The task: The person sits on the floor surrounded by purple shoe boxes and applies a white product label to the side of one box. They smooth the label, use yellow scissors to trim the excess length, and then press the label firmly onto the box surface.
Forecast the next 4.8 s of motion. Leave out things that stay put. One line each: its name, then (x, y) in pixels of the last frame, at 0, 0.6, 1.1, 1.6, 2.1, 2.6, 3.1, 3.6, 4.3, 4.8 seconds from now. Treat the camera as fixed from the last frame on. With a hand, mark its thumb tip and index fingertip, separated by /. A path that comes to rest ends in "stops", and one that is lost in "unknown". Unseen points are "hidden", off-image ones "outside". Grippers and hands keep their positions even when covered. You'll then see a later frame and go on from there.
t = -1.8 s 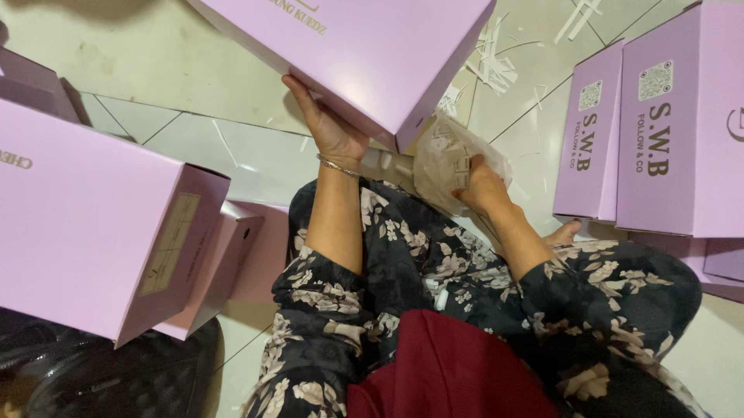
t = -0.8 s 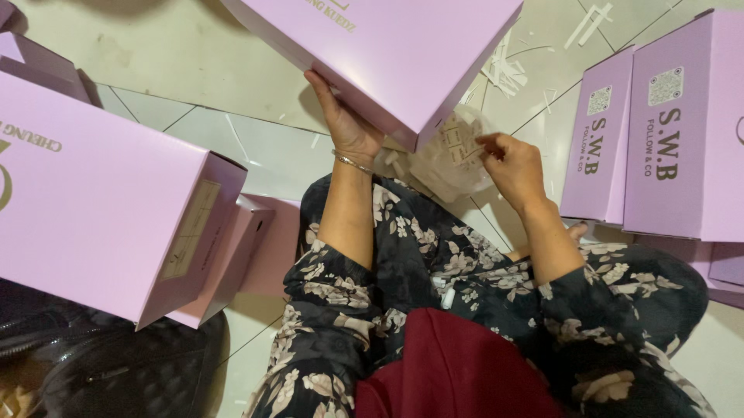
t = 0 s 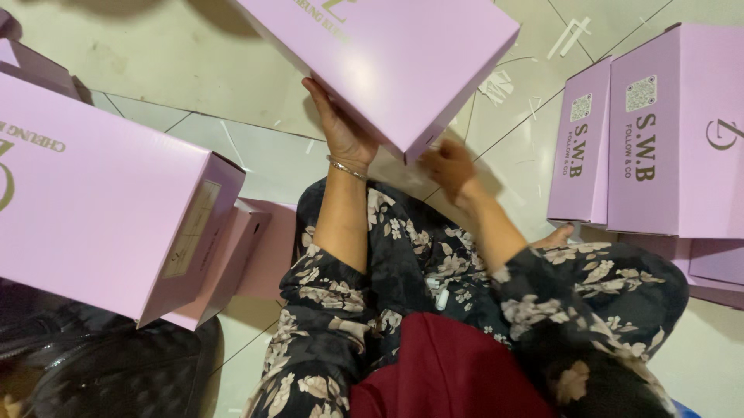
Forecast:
purple shoe box with gold logo: (384, 64) (575, 251) (722, 405) outside hidden hidden outside outside (623, 378) (609, 363)
white product label strip: (565, 163) outside outside outside outside outside outside outside (727, 264) (698, 235)
clear plastic bag of labels: (424, 165) (350, 175) stops
left hand: (304, 85)/(341, 57) (439, 167)/(486, 174) (478, 270)/(500, 256) (522, 384)/(520, 347) outside/(593, 403) outside outside/(609, 269) (524, 279)/(456, 204) (301, 281)/(287, 245) (262, 257)/(263, 220)
right hand: (416, 153)/(417, 148) (724, 183)/(700, 187) (684, 291)/(674, 261) (726, 330)/(717, 322) outside outside outside outside (681, 258)/(669, 259) (666, 237)/(666, 231)

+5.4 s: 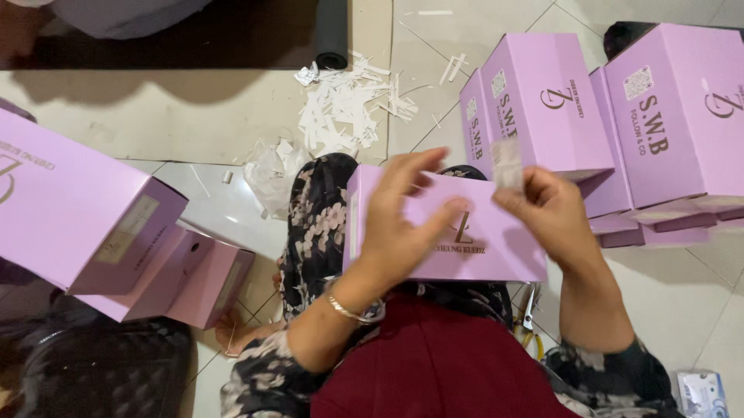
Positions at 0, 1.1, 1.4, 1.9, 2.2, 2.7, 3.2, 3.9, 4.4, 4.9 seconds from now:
white product label strip: (507, 166) (503, 205) (523, 233) (524, 252) (543, 248) (539, 261) (543, 264) (541, 268) (541, 254) (468, 226)
left hand: (453, 207)/(439, 160) (490, 232)/(489, 215) (487, 238)/(499, 227) (491, 249)/(494, 246) (493, 254)/(493, 251) (498, 268)/(498, 270) (506, 272)/(505, 278) (495, 279)/(491, 280) (500, 271)/(500, 273) (507, 267)/(497, 262)
right hand: (499, 197)/(502, 191) (492, 248)/(505, 222) (506, 243)/(518, 210) (513, 248)/(526, 242) (513, 255)/(525, 228) (510, 273)/(518, 238) (516, 275)/(525, 241) (508, 287)/(513, 243) (509, 274)/(543, 232) (512, 268)/(524, 255)

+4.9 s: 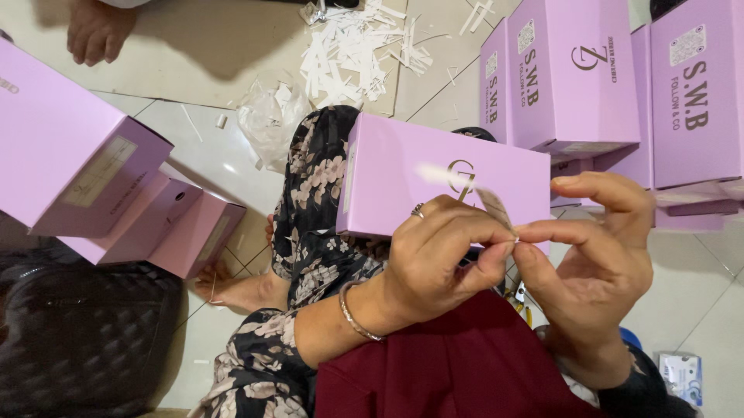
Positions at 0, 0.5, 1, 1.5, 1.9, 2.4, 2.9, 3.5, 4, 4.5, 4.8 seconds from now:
white product label strip: (471, 192) (487, 210) (479, 183) (466, 188) (482, 200) (486, 185) (496, 182) (468, 191) (475, 195) (486, 214) (492, 224)
left hand: (507, 240)/(497, 234) (498, 243)/(503, 235) (508, 243)/(498, 239) (499, 239)/(496, 234) (501, 241)/(495, 234) (507, 251)/(501, 239) (504, 245)/(498, 236) (501, 249)/(492, 238) (493, 238)/(494, 235) (455, 209)/(464, 196) (435, 212)/(424, 219)
right hand: (513, 242)/(528, 229) (514, 246)/(524, 235) (511, 242)/(520, 243) (516, 239)/(519, 234) (512, 240)/(520, 230) (513, 247)/(526, 248) (507, 245)/(516, 243) (518, 250)/(515, 248) (520, 244)/(513, 246) (537, 200)/(537, 190) (496, 295)/(479, 268)

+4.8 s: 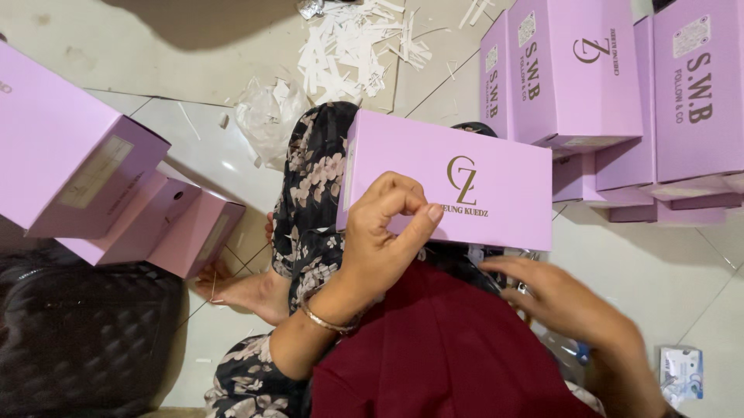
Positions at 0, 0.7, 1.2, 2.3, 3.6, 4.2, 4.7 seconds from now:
white product label strip: (495, 220) (505, 238) (486, 223) (471, 180) (509, 215) stops
left hand: (437, 209)/(426, 216) (472, 241)/(466, 223) (475, 229)/(473, 217) (459, 223)/(450, 217) (476, 229)/(476, 224) (473, 225)/(469, 218) (475, 233)/(475, 225)
right hand: (498, 291)/(481, 264) (523, 251)/(514, 232) (502, 243)/(502, 215) (486, 231)/(486, 185) (495, 223)/(512, 215) (489, 224)/(513, 220) (495, 228)/(515, 220)

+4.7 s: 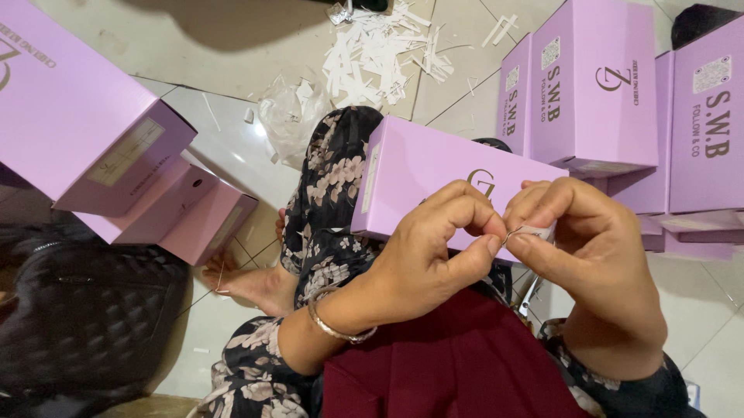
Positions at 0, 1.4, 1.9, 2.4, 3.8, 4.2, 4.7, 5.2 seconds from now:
white product label strip: (531, 235) (491, 217) (484, 213) (496, 223) (496, 221) (493, 231) stops
left hand: (495, 244)/(495, 237) (488, 238)/(483, 231) (487, 244)/(477, 238) (491, 252)/(488, 238) (491, 245)/(486, 234) (481, 252)/(479, 239) (486, 251)/(483, 240) (490, 250)/(486, 240)
right hand: (513, 241)/(535, 235) (504, 242)/(512, 231) (501, 242)/(510, 246) (499, 250)/(507, 249) (500, 245)/(510, 240) (491, 251)/(499, 247) (497, 252)/(497, 248) (498, 250)/(500, 250)

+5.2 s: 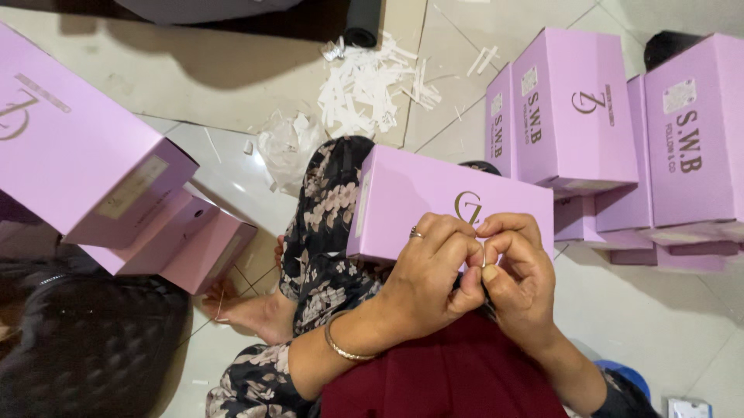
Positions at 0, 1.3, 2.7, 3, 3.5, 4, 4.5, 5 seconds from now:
left hand: (477, 269)/(473, 259) (465, 257)/(460, 249) (462, 262)/(462, 253) (471, 263)/(466, 257) (470, 266)/(466, 255) (470, 258)/(464, 259) stops
right hand: (487, 269)/(489, 268) (484, 270)/(489, 255) (496, 262)/(503, 262) (480, 264)/(491, 261) (478, 270)/(485, 268) (490, 268)/(488, 256) (486, 265)/(492, 259) (481, 258)/(490, 250)

